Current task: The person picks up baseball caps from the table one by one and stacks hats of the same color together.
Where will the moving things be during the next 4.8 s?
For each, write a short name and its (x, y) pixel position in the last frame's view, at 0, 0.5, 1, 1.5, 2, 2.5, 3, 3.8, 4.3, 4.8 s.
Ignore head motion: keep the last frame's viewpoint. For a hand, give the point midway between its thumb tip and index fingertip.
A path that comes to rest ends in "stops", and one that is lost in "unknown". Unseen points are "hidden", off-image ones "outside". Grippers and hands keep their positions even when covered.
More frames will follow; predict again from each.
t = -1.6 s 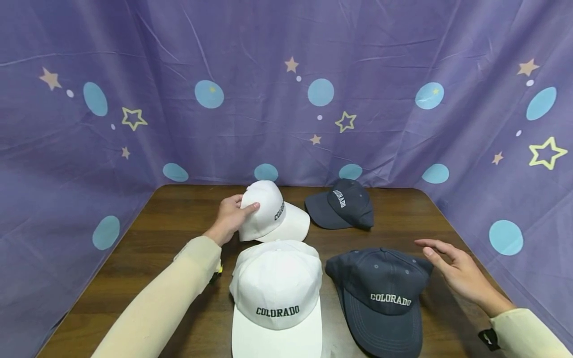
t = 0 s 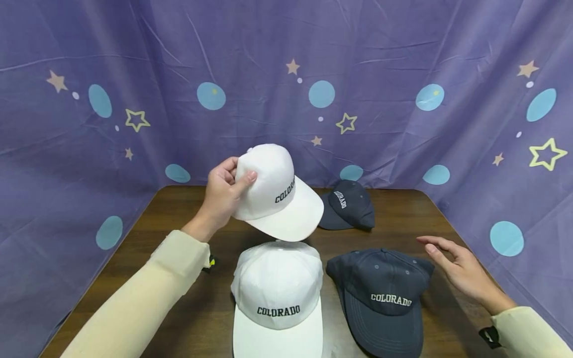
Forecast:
white Colorado baseball cap: (276, 192) (281, 210) (280, 233) (278, 254) (277, 273) (279, 279) (280, 291) stops
left hand: (249, 169) (255, 181) (256, 201) (253, 221) (256, 236) (254, 242) (258, 253) (258, 253) (259, 248) (255, 249)

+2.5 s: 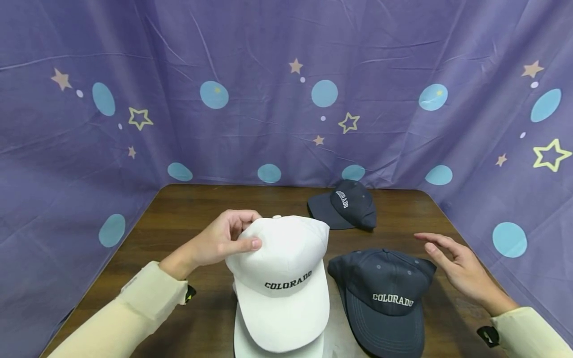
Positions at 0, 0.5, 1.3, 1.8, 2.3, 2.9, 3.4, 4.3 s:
white Colorado baseball cap: (281, 278) (283, 290) (280, 291) stops
left hand: (257, 241) (261, 252) (260, 252) (261, 247) (258, 248) (255, 247) (252, 243) (235, 243)
right hand: (416, 241) (416, 241) (416, 242) (415, 243) (413, 241) (406, 228) (400, 216) (382, 200)

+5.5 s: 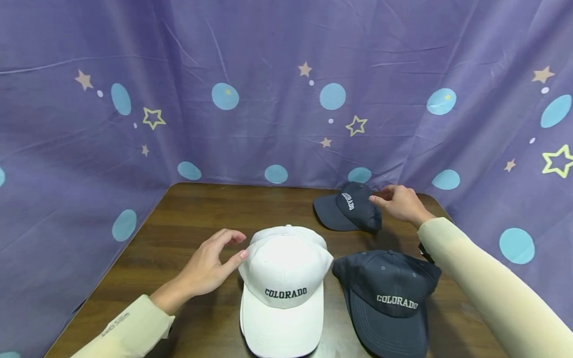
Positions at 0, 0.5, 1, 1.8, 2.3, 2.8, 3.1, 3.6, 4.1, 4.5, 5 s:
navy Colorado baseball cap: (351, 208) (351, 208) (350, 208) (342, 213) (342, 212) (343, 212) (351, 206) (369, 205) (384, 201) (385, 197) (387, 213)
right hand: (369, 195) (365, 197) (364, 202) (355, 214) (357, 209) (357, 193) (358, 185) (372, 173) (382, 167) (393, 160) (398, 171)

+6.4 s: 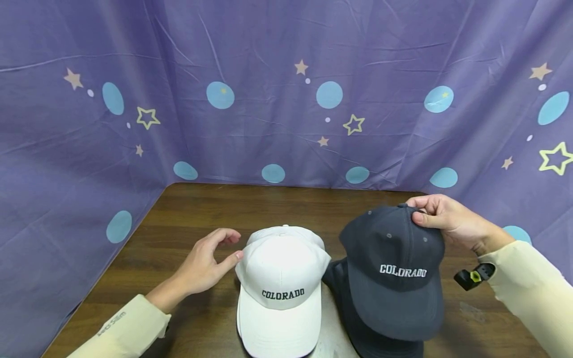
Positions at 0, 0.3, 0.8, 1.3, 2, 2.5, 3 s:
navy Colorado baseball cap: (396, 270) (391, 280) (393, 295) stops
right hand: (399, 219) (396, 232) (396, 254) (389, 257) (394, 242) (396, 241) (387, 260)

